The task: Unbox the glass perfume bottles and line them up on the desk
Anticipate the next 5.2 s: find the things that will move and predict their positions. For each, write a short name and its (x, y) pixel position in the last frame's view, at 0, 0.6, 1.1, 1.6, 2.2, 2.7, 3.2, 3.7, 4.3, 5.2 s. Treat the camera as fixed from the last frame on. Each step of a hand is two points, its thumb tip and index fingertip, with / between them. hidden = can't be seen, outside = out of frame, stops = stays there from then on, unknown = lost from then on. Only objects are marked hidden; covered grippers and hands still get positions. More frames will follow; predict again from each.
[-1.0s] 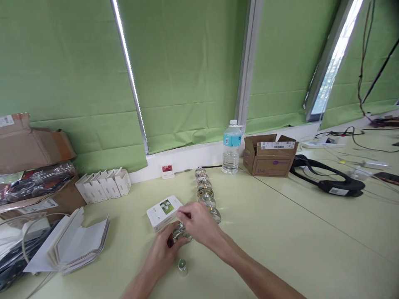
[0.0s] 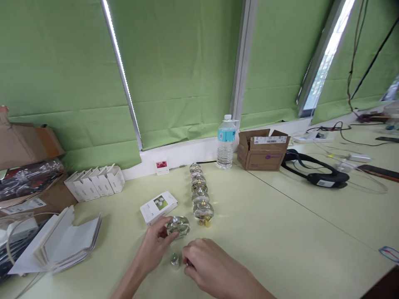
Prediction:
round greenish glass perfume bottle: (178, 226) (178, 204) (175, 181) stops
small clear perfume cap: (175, 261) (175, 261) (175, 261) (175, 261) (175, 260) (171, 189) (173, 187) hidden hidden hidden
white perfume box with green picture: (158, 207) (158, 207) (158, 207) (158, 207) (158, 207) (158, 207) (158, 207) (158, 207) (158, 207) (145, 187)
left hand: (177, 231)/(177, 223) (178, 207)/(176, 200) (177, 183)/(174, 179) (176, 182)/(170, 176) (174, 277)/(179, 254) (174, 192)/(174, 185) (169, 193)/(167, 191) (162, 194)/(164, 195) (163, 196)/(165, 197) (152, 193)/(143, 188)

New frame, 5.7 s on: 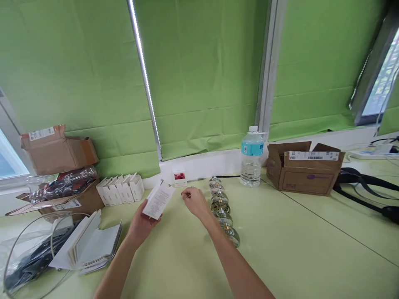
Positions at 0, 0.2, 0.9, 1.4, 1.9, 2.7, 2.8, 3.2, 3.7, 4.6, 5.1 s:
white perfume box with green picture: (158, 200) (152, 209) (168, 215) (177, 217) (177, 217) (180, 216) (179, 216) (178, 216) (183, 225) (178, 233) (178, 233)
white cardboard insert: hidden hidden hidden hidden hidden hidden hidden hidden (185, 190) (162, 209) (144, 213)
left hand: (148, 201)/(157, 201) (141, 211)/(151, 210) (155, 218)/(170, 216) (172, 228)/(174, 220) (169, 228)/(171, 223) (175, 232)/(177, 230) (175, 232)/(177, 230) (174, 231)/(177, 229) (177, 234)/(179, 234) (154, 225)/(158, 213) (133, 217)/(117, 214)
right hand: (186, 194)/(181, 197) (181, 194)/(177, 195) (180, 200)/(182, 200) (184, 198)/(185, 198) (184, 199)/(184, 200) (184, 187)/(183, 188) (183, 188)/(183, 189) (181, 192)/(181, 192) (197, 174)/(197, 174) (169, 190)/(168, 193) (169, 213)/(165, 213)

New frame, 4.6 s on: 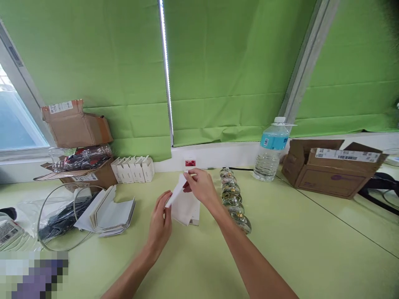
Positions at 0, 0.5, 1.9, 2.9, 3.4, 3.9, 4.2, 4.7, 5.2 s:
white perfume box with green picture: (189, 213) (189, 213) (189, 213) (189, 213) (189, 213) (188, 209) (188, 210) (177, 207) (161, 203)
white cardboard insert: (178, 191) (160, 192) (110, 193) (119, 210) (121, 211) (125, 210) (115, 213) stops
left hand: (169, 205)/(172, 195) (149, 195)/(134, 191) (99, 204)/(99, 189) (104, 206)/(112, 199) (112, 204)/(113, 195) (125, 202)/(124, 194) (146, 210)/(147, 203) (165, 218)/(162, 205) (159, 214)/(157, 212)
right hand: (185, 174)/(183, 177) (182, 196)/(178, 196) (167, 206)/(165, 206) (173, 205)/(171, 206) (182, 194)/(181, 199) (186, 198)/(186, 191) (185, 214)/(187, 195) (179, 198)/(175, 200) (169, 198)/(167, 201)

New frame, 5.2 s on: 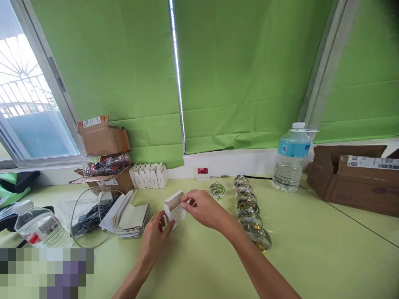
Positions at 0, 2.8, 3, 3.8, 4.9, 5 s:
white perfume box with green picture: (175, 209) (167, 175) stops
white perfume box with red picture: (203, 173) (204, 171) (204, 172) (202, 181) (197, 227) (198, 227)
left hand: (173, 220)/(171, 217) (203, 177)/(200, 166) (205, 177)/(202, 166) (198, 185)/(199, 181) (201, 234)/(194, 210) (202, 233)/(192, 210)
right hand: (183, 204)/(181, 207) (196, 261)/(192, 259) (195, 260)/(191, 259) unknown

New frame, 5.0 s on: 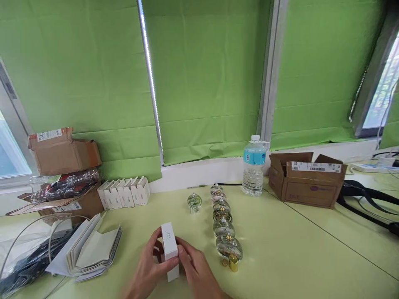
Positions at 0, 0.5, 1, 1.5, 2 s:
left hand: (176, 256)/(167, 229) (178, 262)/(166, 231) (185, 266)/(172, 234) (185, 270)/(172, 236) (176, 259)/(161, 234)
right hand: (180, 246)/(169, 235) (175, 243)/(172, 249) (183, 253)/(186, 255) (186, 260)/(189, 261) (175, 252)/(179, 251)

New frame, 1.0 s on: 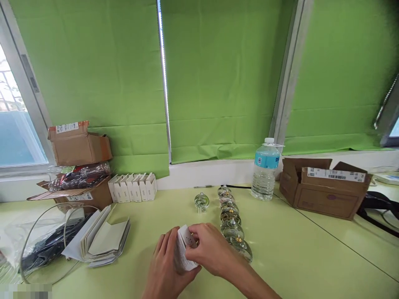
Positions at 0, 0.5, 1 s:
white perfume box with red picture: (186, 248) (186, 252) (179, 243)
left hand: (194, 263)/(181, 230) (194, 267)/(182, 233) (185, 256)/(170, 230)
right hand: (193, 250)/(197, 253) (197, 257)/(200, 258) (186, 248)/(189, 248)

